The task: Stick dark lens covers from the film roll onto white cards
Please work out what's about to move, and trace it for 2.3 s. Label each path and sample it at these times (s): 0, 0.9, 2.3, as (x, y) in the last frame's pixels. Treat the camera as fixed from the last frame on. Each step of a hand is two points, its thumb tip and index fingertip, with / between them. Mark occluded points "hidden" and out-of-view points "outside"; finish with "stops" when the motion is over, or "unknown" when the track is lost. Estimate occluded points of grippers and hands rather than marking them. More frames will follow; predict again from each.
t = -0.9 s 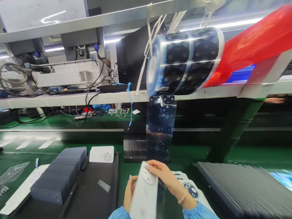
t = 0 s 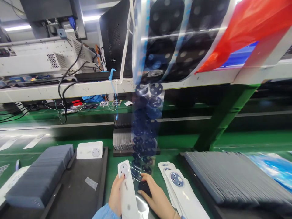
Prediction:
white card: (128, 192) (141, 199) (145, 203)
left hand: (125, 174)/(126, 173) (136, 183)/(137, 180) (140, 190)/(140, 182)
right hand: (143, 191)/(141, 182) (142, 180)/(147, 183) (141, 180)/(146, 185)

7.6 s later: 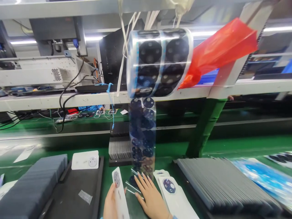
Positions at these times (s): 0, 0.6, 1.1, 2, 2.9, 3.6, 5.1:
white card: (120, 195) (122, 196) (123, 199) (128, 204) (138, 211) (137, 213) (136, 214)
dark round lens cover: hidden (139, 191) (142, 178) (137, 187) (136, 192) (137, 191) (137, 194)
left hand: (118, 184)/(120, 182) (118, 182)/(122, 180) (118, 183)/(125, 181) (125, 187)/(131, 184) (135, 197)/(137, 187) stops
right hand: (137, 193)/(134, 177) (136, 190)/(134, 185) (146, 177)/(145, 179) (141, 186)/(143, 188) (137, 188)/(140, 191) (139, 187)/(141, 190) (137, 190)/(140, 191)

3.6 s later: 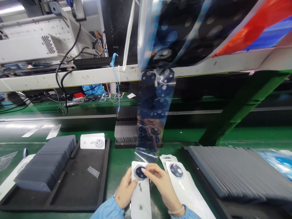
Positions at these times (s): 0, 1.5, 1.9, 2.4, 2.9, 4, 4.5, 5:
dark round lens cover: (141, 172) (139, 173) (139, 173) (139, 173) (140, 173) (137, 172) (141, 178) (134, 174)
left hand: (139, 177)/(140, 166) (139, 177)/(141, 167) (139, 177)/(140, 167) (140, 177)/(141, 167) (140, 178)/(141, 169) (135, 171)/(135, 164) (143, 182)/(142, 171) (136, 171)/(136, 168)
right hand: (143, 169)/(145, 171) (142, 171)/(144, 172) (142, 172)/(144, 172) (141, 172)/(144, 172) (141, 173)/(144, 173) (138, 174)/(145, 157) (141, 170)/(143, 173) (139, 179)/(139, 163)

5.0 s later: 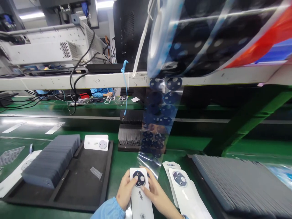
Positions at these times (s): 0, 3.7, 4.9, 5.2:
white card: (141, 196) (201, 202) stops
white card: (96, 143) (144, 187) (134, 188) (135, 188)
dark round lens cover: (139, 178) (185, 180) stops
dark round lens cover: hidden hidden (147, 182) (152, 175)
clear film strip with lens covers: (160, 123) (160, 123) (152, 126) (154, 125)
right hand: (143, 184)/(143, 168) (141, 172)/(144, 160) (145, 182)/(142, 173) (150, 173)/(148, 170)

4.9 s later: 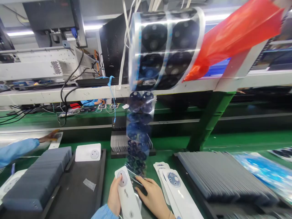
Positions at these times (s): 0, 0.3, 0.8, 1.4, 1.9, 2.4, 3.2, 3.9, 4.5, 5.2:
white card: (128, 195) (130, 194) (130, 196) (136, 198) (145, 197) (145, 198) (144, 200) (146, 199) (143, 200) (142, 184)
dark round lens cover: (141, 186) (145, 179) (137, 174) (142, 176) (138, 183) (137, 185) (137, 186) (137, 185) (137, 185) (135, 175)
clear film strip with lens covers: (139, 131) (141, 130) (144, 126) stops
left hand: (123, 175)/(124, 175) (126, 176)/(126, 176) (127, 181)/(134, 177) (132, 182)/(129, 174) (136, 186)/(134, 176) unknown
right hand: (139, 187)/(135, 178) (143, 177)/(141, 175) (143, 181)/(139, 176) (145, 174)/(146, 177) (139, 179)/(141, 179) (138, 182)/(140, 181) (137, 183)/(139, 181) (139, 182)/(142, 175) (139, 180)/(137, 176) (141, 198)/(138, 172)

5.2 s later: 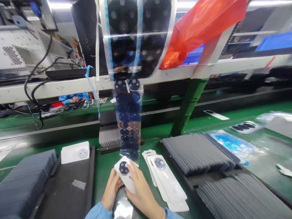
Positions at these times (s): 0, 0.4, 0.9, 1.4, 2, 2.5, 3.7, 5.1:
white card: (128, 177) (154, 180) (157, 176) stops
white card: (75, 153) (75, 153) (73, 158) (76, 154) (120, 190) (118, 185) (110, 184) (111, 184)
dark round lens cover: (124, 168) (140, 166) (159, 165) stops
dark round lens cover: hidden hidden hidden hidden hidden hidden (134, 160) (131, 169)
clear film strip with lens covers: (129, 119) (129, 119) (129, 119) (129, 119) (129, 119) (131, 122) (130, 122) (124, 123)
right hand: (131, 187)/(127, 165) (142, 178)/(145, 160) (81, 165)/(81, 143) (86, 153)/(86, 148) (124, 170)/(125, 155) (134, 161)/(133, 147) (134, 165)/(129, 165) (133, 170)/(126, 167)

